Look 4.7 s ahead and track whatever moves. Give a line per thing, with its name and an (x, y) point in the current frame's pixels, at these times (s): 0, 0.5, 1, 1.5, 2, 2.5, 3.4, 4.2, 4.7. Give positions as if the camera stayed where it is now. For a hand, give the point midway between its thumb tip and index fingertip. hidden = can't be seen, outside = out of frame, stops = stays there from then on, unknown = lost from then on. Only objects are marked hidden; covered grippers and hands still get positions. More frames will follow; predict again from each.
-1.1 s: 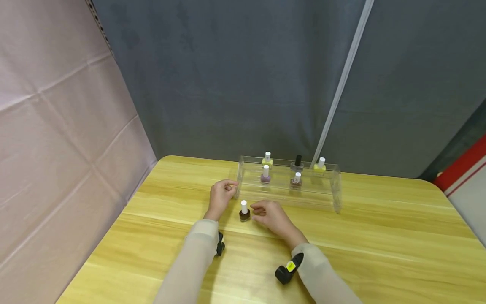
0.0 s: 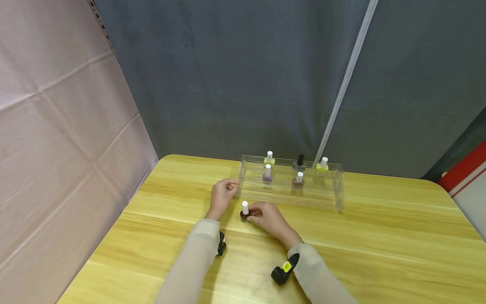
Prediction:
dark red nail polish bottle with white cap: (245, 213) (247, 212) (253, 212) (261, 208) (269, 207) (277, 206) (296, 204) (310, 202) (318, 200)
right hand: (246, 217) (248, 216) (254, 216) (261, 212) (269, 212) (277, 211) (297, 209) (311, 207) (320, 204)

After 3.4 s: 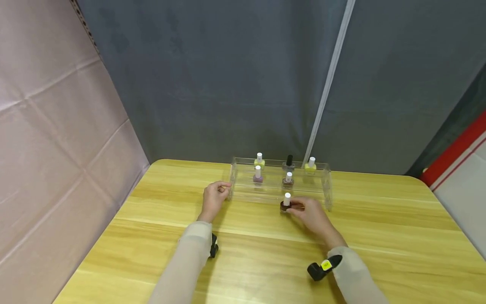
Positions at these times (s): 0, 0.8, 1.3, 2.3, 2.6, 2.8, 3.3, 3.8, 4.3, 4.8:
dark red nail polish bottle with white cap: (286, 203) (300, 201) (307, 198) (315, 179) (314, 178) (314, 177) (313, 180) stops
right hand: (287, 208) (301, 206) (309, 202) (318, 184) (317, 183) (317, 181) (316, 183) stops

